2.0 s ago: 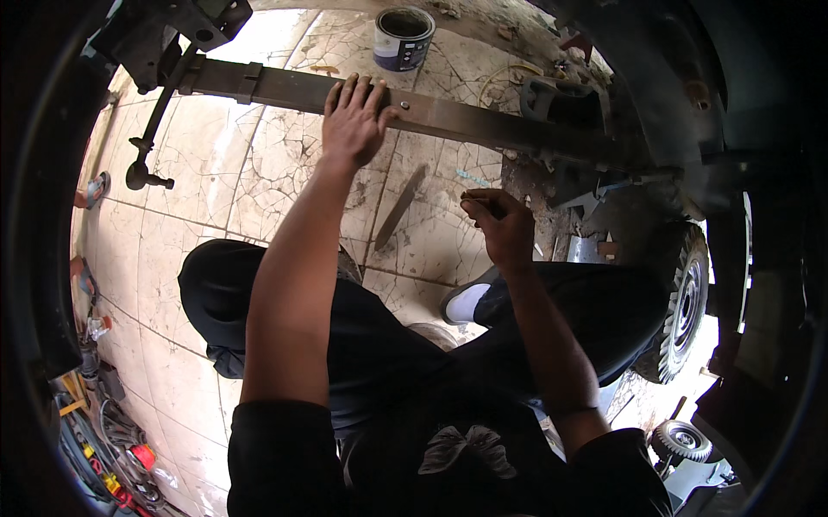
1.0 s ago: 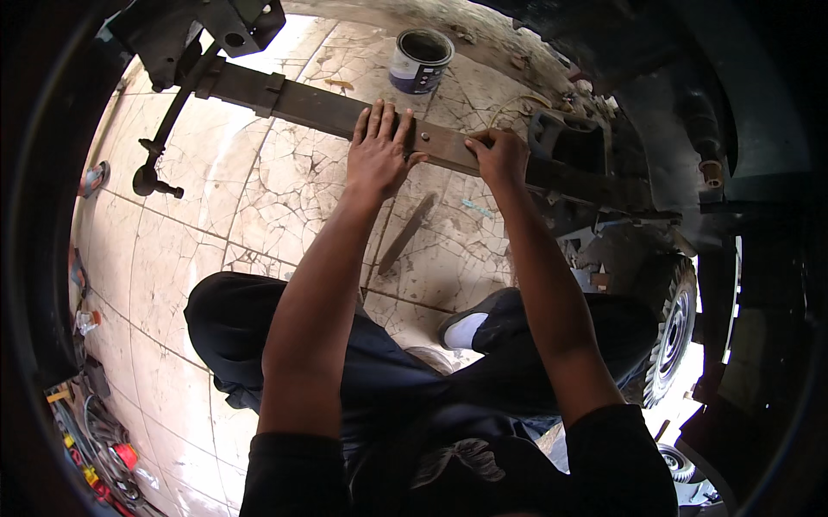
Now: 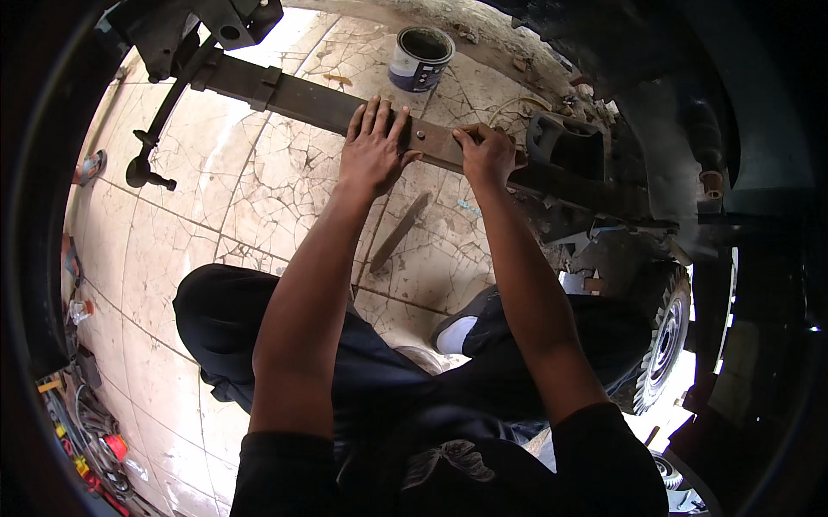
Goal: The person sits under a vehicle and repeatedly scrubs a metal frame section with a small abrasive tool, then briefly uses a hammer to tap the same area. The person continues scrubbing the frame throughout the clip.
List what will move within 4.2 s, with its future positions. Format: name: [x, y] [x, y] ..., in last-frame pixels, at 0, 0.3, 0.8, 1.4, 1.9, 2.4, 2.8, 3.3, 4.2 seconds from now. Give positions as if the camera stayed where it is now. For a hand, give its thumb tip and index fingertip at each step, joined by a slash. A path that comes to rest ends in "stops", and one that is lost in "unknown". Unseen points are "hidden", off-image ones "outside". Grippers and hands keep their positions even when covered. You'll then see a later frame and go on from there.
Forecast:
small folded piece of brown sandpaper: [472, 136] [468, 156] [467, 151] [467, 133] [466, 128] [479, 201] [507, 187] [501, 181] [520, 170]
right hand: [457, 135]/[466, 135] [452, 152]/[461, 149] [452, 145]/[459, 143] [449, 135]/[458, 137] [449, 130]/[457, 133] [474, 192]/[475, 189] [516, 183]/[511, 179] [507, 184]/[499, 184] [508, 170]/[517, 166]

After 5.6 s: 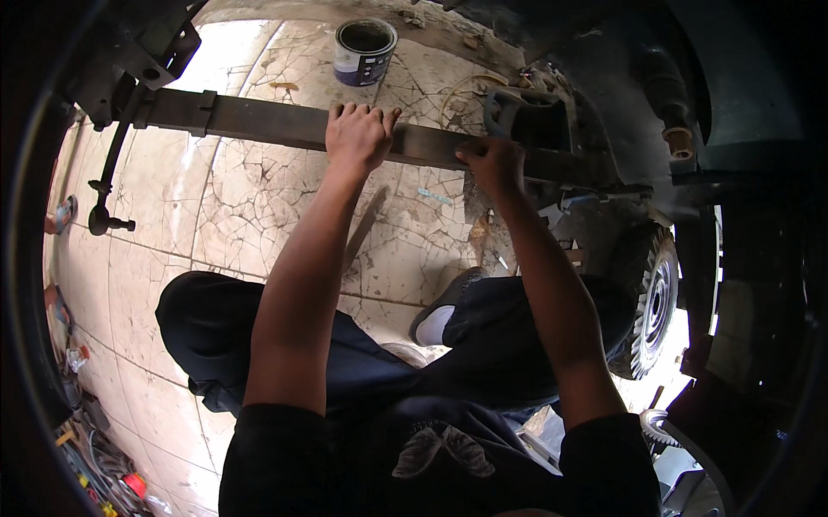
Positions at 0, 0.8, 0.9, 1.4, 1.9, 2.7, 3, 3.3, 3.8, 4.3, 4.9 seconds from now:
small folded piece of brown sandpaper: [471, 150] [456, 131] [475, 156] [474, 156] [462, 146] [440, 138] [430, 135] [466, 143] [475, 147] [439, 145] [419, 141]
left hand: [395, 111]/[376, 122] [395, 110]/[379, 117] [390, 115]/[375, 117] [386, 119]/[374, 118] [387, 117]/[376, 116] [391, 126]/[380, 113] [371, 112]/[362, 100] [381, 112]/[366, 114] [374, 112]/[364, 118] [341, 92]/[332, 92] [347, 98]/[341, 100]
right hand: [455, 152]/[460, 147] [446, 138]/[451, 135] [459, 156]/[464, 153] [460, 156]/[465, 153] [447, 145]/[454, 142] [462, 150]/[468, 143] [412, 140]/[418, 133] [448, 149]/[453, 143] [458, 152]/[462, 147] [426, 151]/[429, 143] [403, 143]/[409, 138]

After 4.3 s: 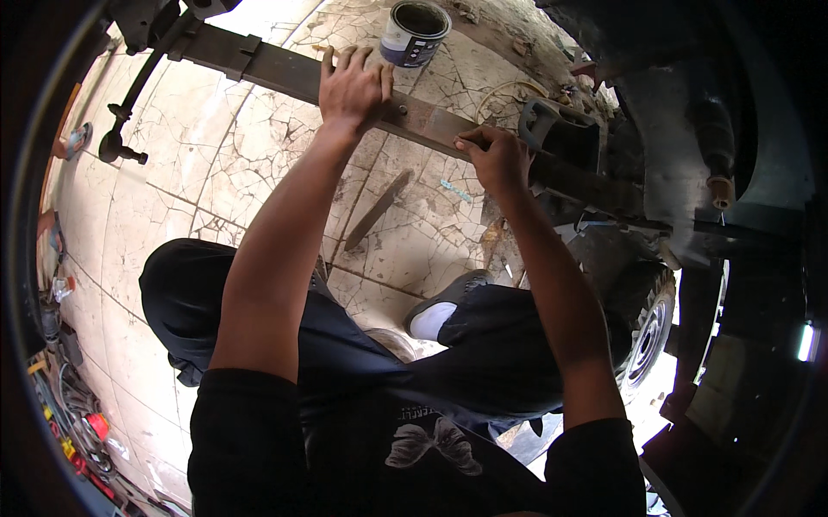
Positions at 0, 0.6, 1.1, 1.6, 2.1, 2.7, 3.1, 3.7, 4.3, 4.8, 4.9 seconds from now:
small folded piece of brown sandpaper: [475, 141] [456, 133] [445, 122] [445, 108] [448, 104] [444, 106] [437, 109] [434, 109] [433, 127] [432, 121] [440, 142]
left hand: [388, 67]/[378, 65] [394, 74]/[386, 76] [394, 76]/[384, 83] stops
right hand: [461, 144]/[465, 138] [440, 132]/[446, 128] [429, 124]/[434, 120] [429, 107]/[437, 108] [431, 101]/[438, 102] [428, 102]/[436, 103] [420, 106]/[426, 106] [417, 106]/[424, 104] [419, 123]/[429, 122] [417, 117]/[425, 117] [425, 143]/[433, 141]

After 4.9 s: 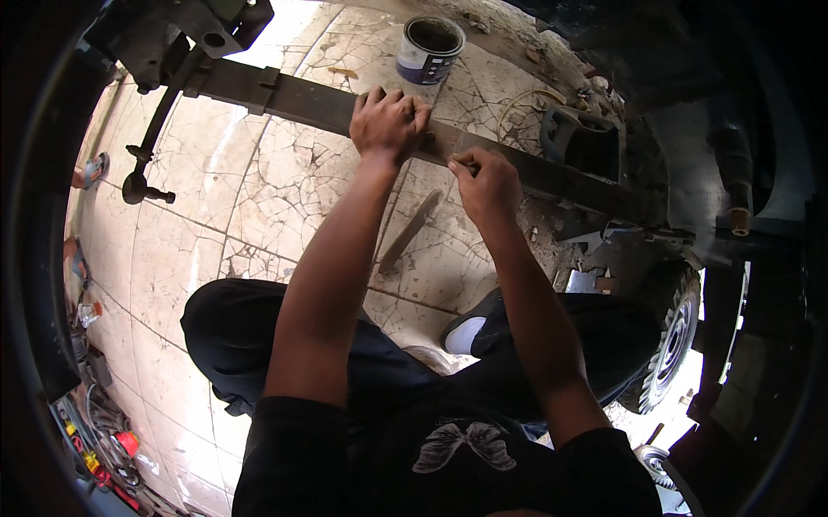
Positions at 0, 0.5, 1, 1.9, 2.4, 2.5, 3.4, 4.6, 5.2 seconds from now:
small folded piece of brown sandpaper: [467, 164] [471, 155] [481, 162] [467, 150] [466, 124] [459, 138] [439, 202] [439, 222] [444, 217]
left hand: [421, 103]/[409, 110] [419, 102]/[408, 107] [419, 100]/[410, 107] [415, 100]/[408, 106] [417, 100]/[407, 108] [418, 100]/[408, 108] [433, 216]/[420, 178] [420, 215]/[420, 195] [414, 206]/[402, 178]
right hand: [453, 165]/[461, 163] [456, 151]/[466, 150] [466, 154]/[471, 158] [453, 148]/[457, 148] [454, 124]/[461, 124] [452, 137]/[459, 138] [455, 200]/[445, 183] [450, 246]/[465, 202] [471, 244]/[482, 210]

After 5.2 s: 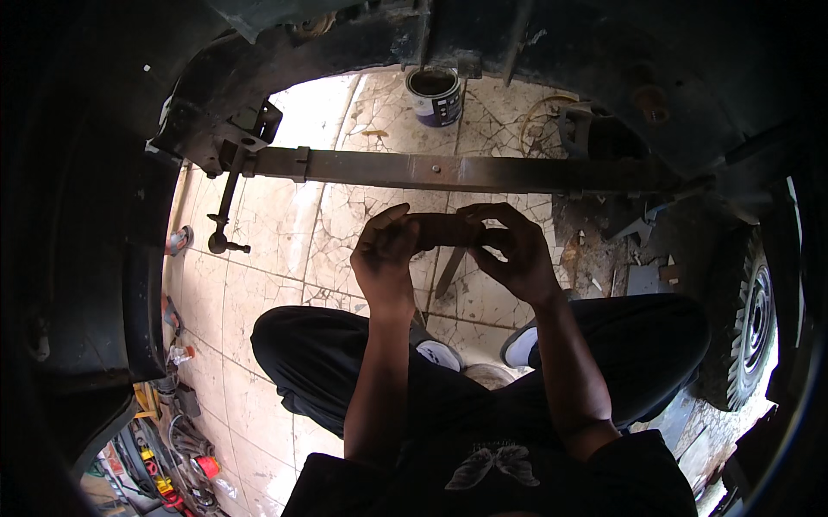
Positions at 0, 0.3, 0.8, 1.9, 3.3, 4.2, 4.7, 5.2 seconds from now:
small folded piece of brown sandpaper: [440, 230] [447, 230] [450, 239] [424, 229] [423, 240] [434, 233] [437, 246] [443, 235]
left hand: [414, 226]/[402, 207] [429, 231]/[419, 210] [440, 232]/[441, 219] [410, 227]/[406, 212] [406, 242]/[415, 229] [424, 237]/[419, 223] [422, 249]/[423, 239] [434, 244]/[435, 229]
right hand: [470, 248]/[469, 217] [470, 248]/[473, 219] [472, 240]/[467, 223] [432, 233]/[433, 218] [429, 247]/[426, 228] [439, 237]/[434, 223] [444, 253]/[445, 236] [446, 243]/[443, 224]

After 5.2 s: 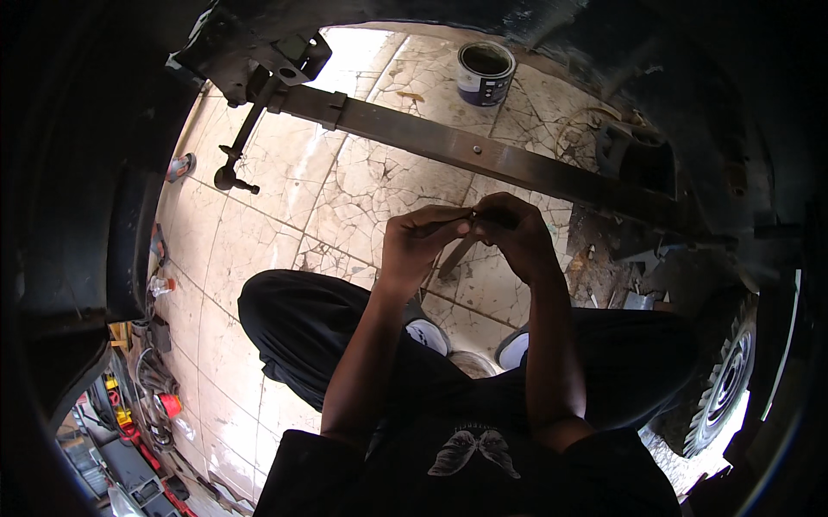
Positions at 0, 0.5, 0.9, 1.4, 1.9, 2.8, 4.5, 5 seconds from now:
small folded piece of brown sandpaper: [472, 220] [460, 209] [452, 202] [554, 210] [539, 170] [542, 168] [542, 178] [552, 183]
left hand: [462, 227]/[465, 211] [453, 204]/[448, 194] [445, 198]/[438, 194] [488, 192]/[483, 190] [470, 126]/[459, 125] stops
right hand: [473, 228]/[474, 208] [467, 207]/[465, 196] [457, 201]/[455, 190] [548, 205]/[551, 198] [531, 175]/[533, 167] [536, 170]/[539, 164] [530, 175]/[538, 171] [537, 180]/[544, 179]

